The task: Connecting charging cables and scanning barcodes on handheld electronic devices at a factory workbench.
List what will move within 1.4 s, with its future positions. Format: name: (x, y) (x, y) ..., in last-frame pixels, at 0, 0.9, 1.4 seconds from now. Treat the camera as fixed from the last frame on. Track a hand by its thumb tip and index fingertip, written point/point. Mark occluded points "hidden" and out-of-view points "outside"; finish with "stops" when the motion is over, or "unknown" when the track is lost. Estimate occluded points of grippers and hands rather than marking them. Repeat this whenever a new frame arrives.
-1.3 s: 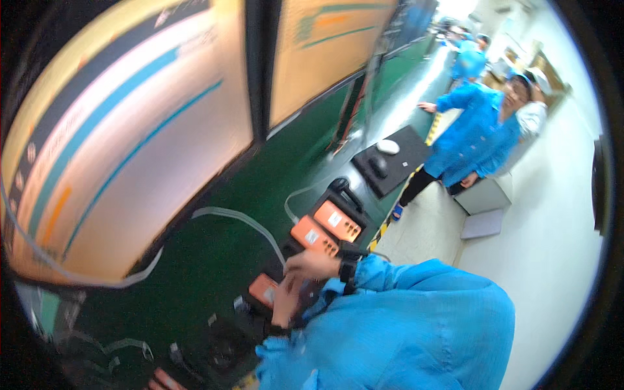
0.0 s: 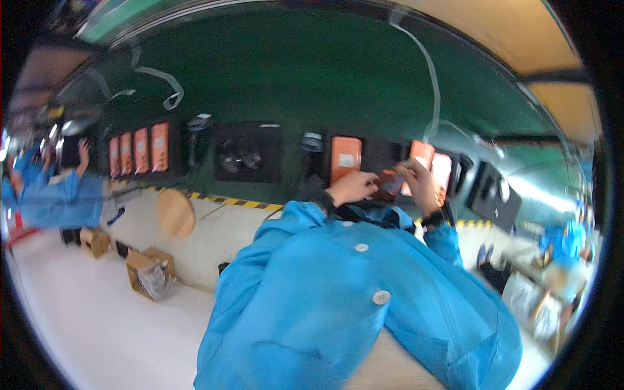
orange smartphone: (390, 182) (389, 156) (381, 154)
white charging cable: (432, 76) (417, 71) (408, 65)
left hand: (377, 189)/(377, 180) (350, 187)/(352, 183) (348, 193)/(347, 193)
right hand: (400, 168)/(399, 168) (399, 140)/(403, 129) (374, 183)/(371, 171)

